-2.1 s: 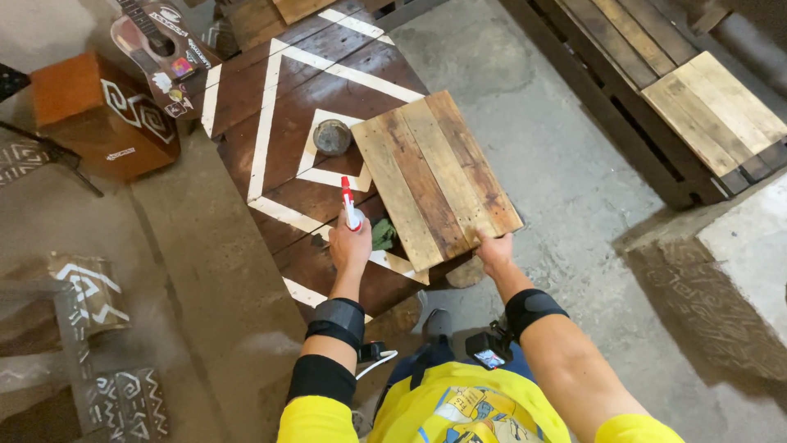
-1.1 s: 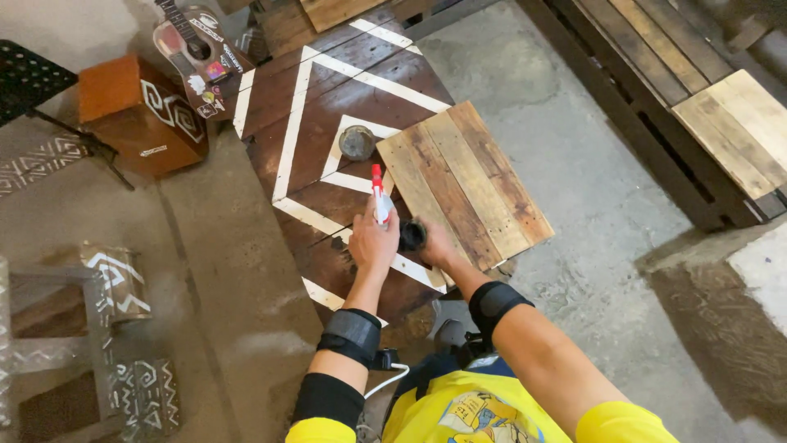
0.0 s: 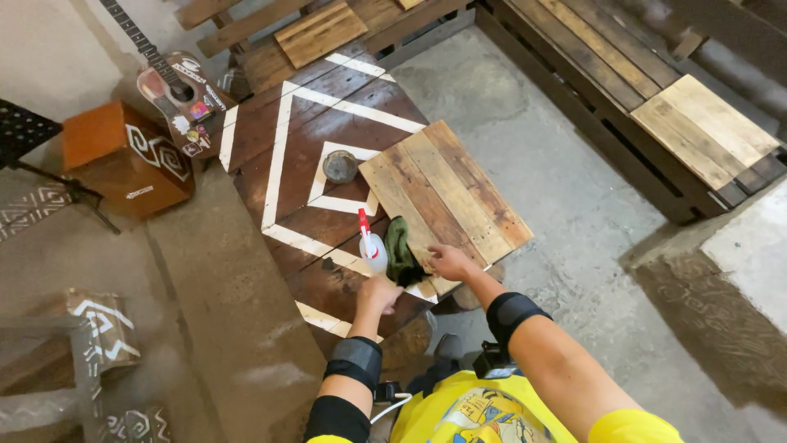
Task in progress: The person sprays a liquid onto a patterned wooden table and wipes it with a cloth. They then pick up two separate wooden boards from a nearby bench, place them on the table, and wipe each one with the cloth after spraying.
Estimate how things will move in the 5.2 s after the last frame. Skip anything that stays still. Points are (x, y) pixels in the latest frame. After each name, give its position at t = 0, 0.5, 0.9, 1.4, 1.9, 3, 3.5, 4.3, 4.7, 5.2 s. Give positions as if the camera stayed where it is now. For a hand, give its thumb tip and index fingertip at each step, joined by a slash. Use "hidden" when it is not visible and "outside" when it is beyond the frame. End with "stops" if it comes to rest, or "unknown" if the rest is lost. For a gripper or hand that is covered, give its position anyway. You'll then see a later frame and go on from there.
pale wooden plank board: (705, 130) (705, 130) (705, 130) (705, 130) (705, 130) (705, 130) (686, 115) (688, 113) (719, 82) (747, 54)
left hand: (403, 288)/(392, 295) (475, 246)/(459, 244) (531, 219)/(516, 212) (626, 179)/(606, 173) (695, 108)/(671, 108) (693, 49)/(669, 52) (640, 104)/(621, 104) (642, 102)/(635, 100) (659, 73)/(643, 73) (686, 57)/(668, 64)
right hand: (431, 259)/(429, 249) (513, 235)/(515, 225) (591, 218)/(597, 208) (685, 192)/(687, 183) (747, 140)/(750, 138) (763, 72)/(771, 86) (693, 145)/(710, 161) (713, 138)/(717, 163) (759, 113)/(758, 143) outside

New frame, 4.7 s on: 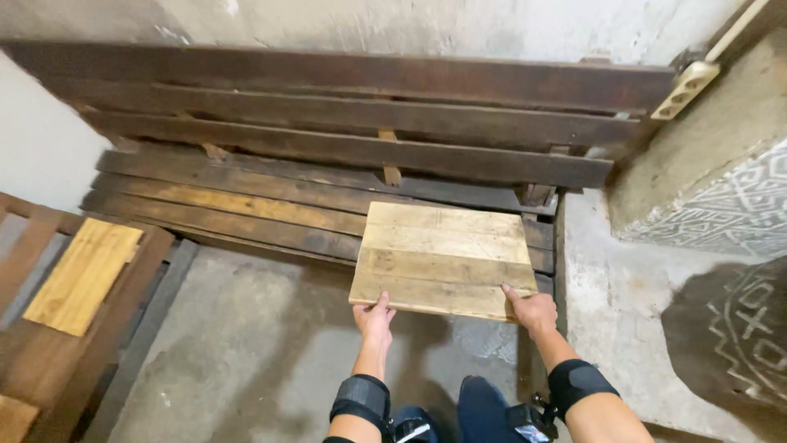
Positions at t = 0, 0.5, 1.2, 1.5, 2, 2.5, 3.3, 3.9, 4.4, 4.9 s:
pale wooden plank board: (444, 258) (428, 276) (368, 421) outside outside outside outside outside outside outside
left hand: (384, 294)/(372, 295) (379, 350)/(372, 342) outside outside outside outside outside outside outside outside
right hand: (502, 290)/(528, 307) (524, 319)/(555, 327) outside outside outside outside outside outside outside outside

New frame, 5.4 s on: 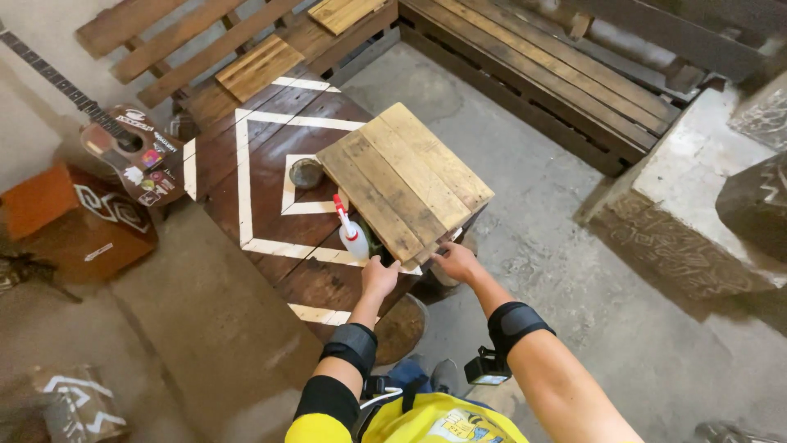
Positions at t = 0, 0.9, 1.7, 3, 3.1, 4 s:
white spray bottle with red nozzle: (353, 235) (353, 235) (325, 222) (304, 233) (299, 235) (374, 201)
green cloth: (376, 249) (376, 249) (350, 246) (340, 245) (357, 232) (417, 214)
left hand: (399, 262)/(381, 258) (326, 262)/(299, 238) (337, 236)/(334, 230) (313, 249)/(310, 238) (312, 251)/(301, 229) (380, 192)/(374, 194)
right hand: (431, 254)/(440, 245) (360, 266)/(376, 252) (350, 278)/(356, 267) (356, 251)/(368, 239) (371, 238)/(384, 224) (429, 214)/(431, 190)

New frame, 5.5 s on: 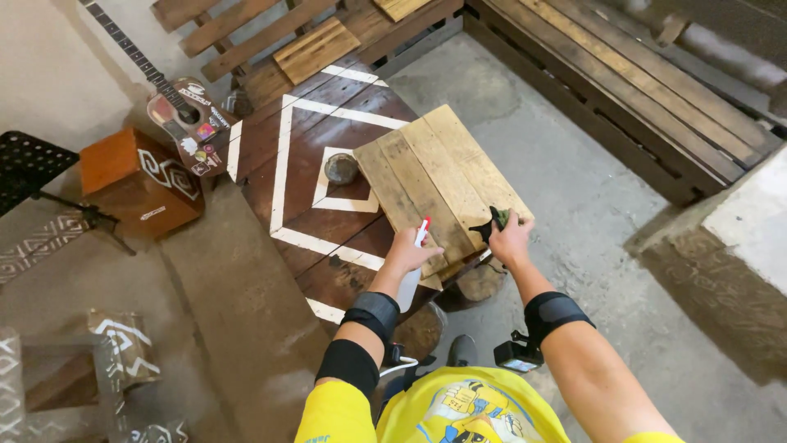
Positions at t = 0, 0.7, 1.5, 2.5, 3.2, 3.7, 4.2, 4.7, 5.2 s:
white spray bottle with red nozzle: (414, 261) (377, 308) (394, 222) (401, 213) stops
green cloth: (494, 223) (463, 268) (467, 212) (460, 189) (458, 170) (450, 175) (438, 155) (435, 158) (403, 164)
pale wooden plank board: (441, 188) (441, 191) (441, 191) (449, 182) (447, 182) (446, 173) (456, 150) stops
left hand: (442, 253)/(423, 245) (406, 277)/(391, 257) (400, 215)/(378, 204) (445, 232)/(426, 239) (439, 201)/(400, 187) (454, 204)/(394, 182) (458, 203)/(396, 181) (458, 206)/(398, 181) (461, 204)/(406, 177)
right hand: (493, 221)/(512, 207) (466, 264)/(480, 253) (474, 196)/(473, 191) (462, 189)/(470, 180) (463, 167)/(466, 157) (461, 186)/(457, 164) (444, 167)/(442, 143) (438, 170)/(436, 150) (410, 166)/(403, 149)

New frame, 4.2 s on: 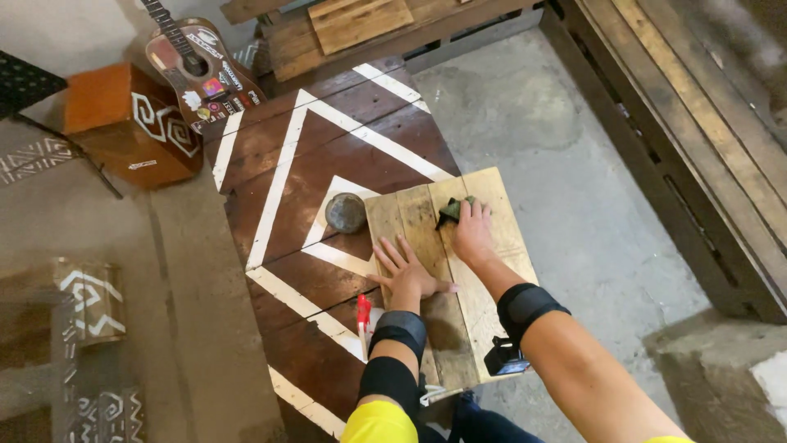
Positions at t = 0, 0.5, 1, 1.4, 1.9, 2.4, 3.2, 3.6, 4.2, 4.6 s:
green cloth: (454, 212) (450, 212) (410, 212) (394, 207) (384, 219) (393, 217) (435, 193) (449, 187) (409, 196) (361, 234)
left hand: (459, 291)/(394, 237) (458, 293)/(397, 237) (462, 290)/(407, 235) (464, 286)/(413, 236) (456, 286)/(410, 237) (467, 292)/(412, 238) (419, 293)/(366, 232) (422, 292)/(367, 233) (432, 285)/(375, 230) (417, 285)/(392, 249)
right hand: (457, 228)/(463, 199) (450, 228)/(454, 203) (418, 219)/(415, 194) (395, 222)/(394, 194) (403, 228)/(377, 218) (407, 232)/(389, 212) (448, 209)/(435, 182) (450, 206)/(455, 181) (408, 211)/(410, 182) (369, 253)/(352, 226)

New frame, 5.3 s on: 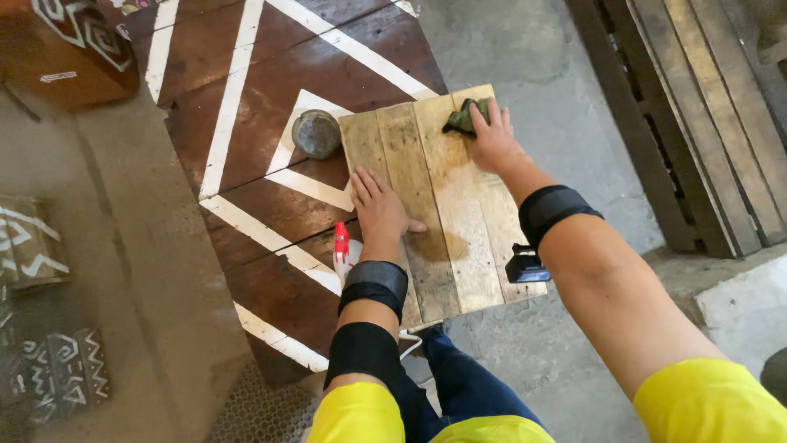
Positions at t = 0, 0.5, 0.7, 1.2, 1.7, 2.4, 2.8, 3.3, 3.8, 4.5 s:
green cloth: (466, 117) (465, 116) (443, 114) (378, 138) (379, 165) (461, 131) (475, 128) (399, 138) (398, 161) (481, 147)
left hand: (422, 230)/(368, 169) (432, 224)/(363, 174) (431, 227)/(362, 178) (433, 238)/(366, 186) (426, 231)/(366, 187) (401, 222)/(347, 185) (439, 247)/(378, 197) (433, 227)/(390, 187) (438, 228)/(381, 179) (411, 245)/(365, 185)
right hand: (470, 144)/(473, 103) (440, 136)/(460, 99) (430, 142)/(432, 101) (384, 163)/(366, 132) (403, 183)/(372, 164) (458, 156)/(467, 121) (458, 156)/(466, 118) (410, 159)/(393, 131) (408, 185)/(389, 159) (474, 175)/(493, 141)

